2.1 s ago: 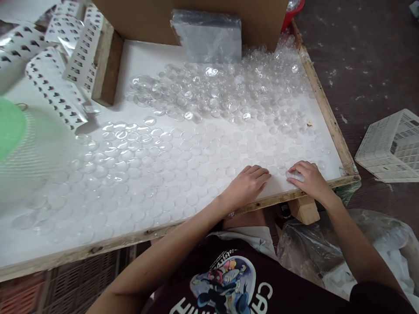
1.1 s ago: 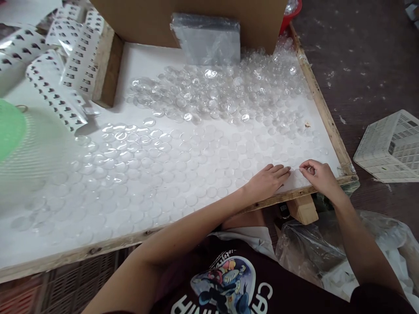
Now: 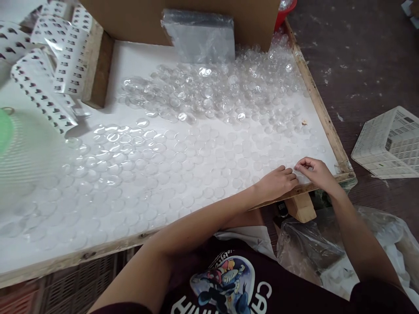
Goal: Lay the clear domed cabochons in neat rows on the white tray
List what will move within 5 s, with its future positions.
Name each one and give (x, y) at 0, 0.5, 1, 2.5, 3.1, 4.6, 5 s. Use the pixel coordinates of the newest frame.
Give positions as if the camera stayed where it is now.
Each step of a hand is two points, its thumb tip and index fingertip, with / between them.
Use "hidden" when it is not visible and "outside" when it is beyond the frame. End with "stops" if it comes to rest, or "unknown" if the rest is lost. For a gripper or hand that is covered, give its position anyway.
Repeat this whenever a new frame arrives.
left hand: (292, 184)/(292, 186) (293, 181)/(293, 181) (293, 178)/(293, 178) (291, 181)/(291, 181) (281, 186)/(284, 186) (273, 189)/(276, 189) (271, 189)/(274, 189)
right hand: (296, 166)/(297, 169) (305, 169)/(307, 169) (305, 167)/(305, 167) (316, 140)/(313, 140) (312, 133)/(309, 130) (323, 161)/(323, 158) (327, 162)/(325, 158)

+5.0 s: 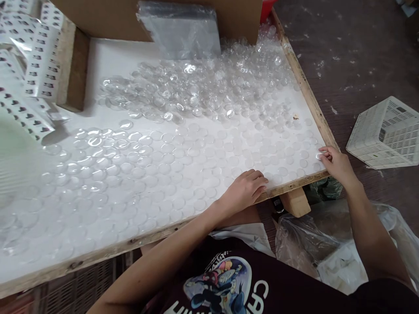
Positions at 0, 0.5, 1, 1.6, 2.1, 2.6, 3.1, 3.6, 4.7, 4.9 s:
left hand: (264, 186)/(267, 187) (254, 185)/(260, 186) (207, 196)/(213, 192) (251, 204)/(252, 183) (258, 204)/(258, 184) (229, 204)/(224, 171) (230, 195)/(227, 176) (222, 174)/(230, 167) (218, 169)/(221, 167) (213, 160)/(217, 158)
right hand: (320, 156)/(318, 152) (295, 174)/(295, 174) (294, 173)/(293, 172) (309, 160)/(307, 159) (314, 165)/(311, 165) (274, 165)/(273, 159) (216, 151)/(215, 149) (202, 131)/(201, 131) (243, 147)/(241, 146) (242, 135)/(239, 134)

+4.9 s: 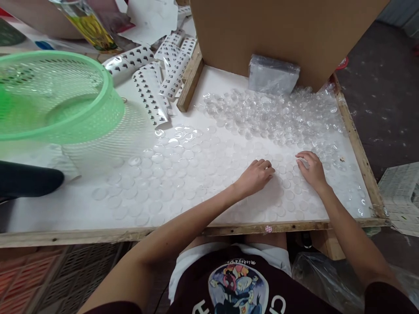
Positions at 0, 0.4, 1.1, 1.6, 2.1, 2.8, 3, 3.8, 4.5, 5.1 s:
left hand: (271, 175)/(272, 174) (269, 150)/(274, 147) (266, 136)/(271, 124) (261, 121)/(264, 106) (235, 123)/(240, 121) (246, 139)/(253, 134) (256, 141)/(262, 143) (257, 141)/(260, 138) (252, 135)/(256, 137) (227, 138)/(232, 134)
right hand: (298, 161)/(294, 159) (284, 146)/(280, 142) (286, 138)/(283, 130) (271, 123)/(270, 112) (264, 142)/(256, 137) (271, 140)/(269, 136) (271, 144)/(266, 138) (271, 137)/(268, 131) (285, 145)/(282, 147) (274, 135)/(271, 134)

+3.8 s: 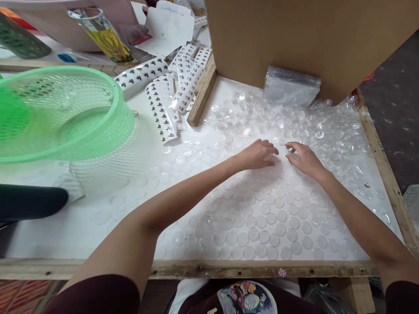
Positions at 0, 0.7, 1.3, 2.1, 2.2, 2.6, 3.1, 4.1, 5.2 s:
left hand: (272, 160)/(276, 156) (267, 154)/(271, 155) (240, 156)/(245, 152) (264, 151)/(270, 147) (264, 150)/(270, 147) (271, 149)/(278, 147) (246, 145)/(252, 142) (233, 157)/(238, 153) (222, 147)/(225, 145)
right hand: (288, 156)/(284, 149) (303, 166)/(299, 166) (291, 154)/(287, 152) (283, 151)/(279, 142) (285, 149)/(281, 142) (289, 147)/(286, 142) (286, 149)/(282, 146) (248, 159)/(245, 159) (239, 155)/(238, 153)

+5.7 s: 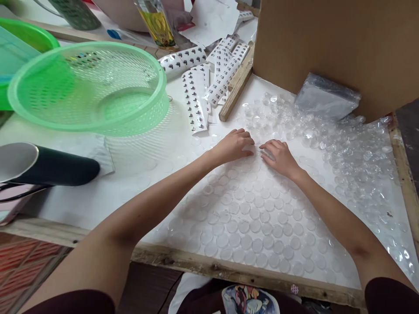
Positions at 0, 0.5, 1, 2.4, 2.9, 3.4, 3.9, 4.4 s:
left hand: (251, 152)/(254, 146) (244, 141)/(247, 139) (226, 130)/(231, 134) (249, 147)/(249, 151) (247, 145)/(249, 148) (249, 142)/(252, 142) (250, 142)/(252, 139) (258, 144)/(263, 139)
right hand: (263, 155)/(260, 151) (274, 156)/(269, 155) (258, 159)/(256, 157) (265, 144)/(264, 147) (275, 142)/(271, 142) (282, 140)/(277, 141) (268, 140)/(266, 140) (274, 139)/(274, 137)

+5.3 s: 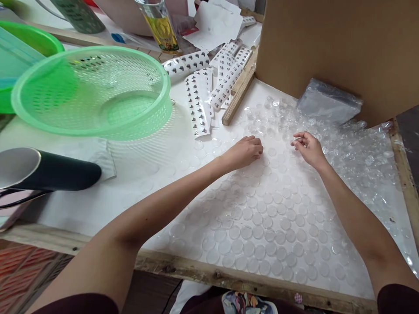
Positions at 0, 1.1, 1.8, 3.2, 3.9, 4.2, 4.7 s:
clear domed cabochon: hidden hidden hidden hidden (297, 144) (296, 146) (312, 146)
left hand: (257, 156)/(259, 157) (276, 143)/(279, 148) (284, 180)/(285, 159) (260, 206)/(263, 174) unknown
right hand: (294, 143)/(293, 138) (304, 154)/(303, 147) (307, 179)/(303, 177) (307, 163)/(303, 159) (295, 147)/(294, 143) (293, 148)/(291, 144) (309, 149)/(308, 145)

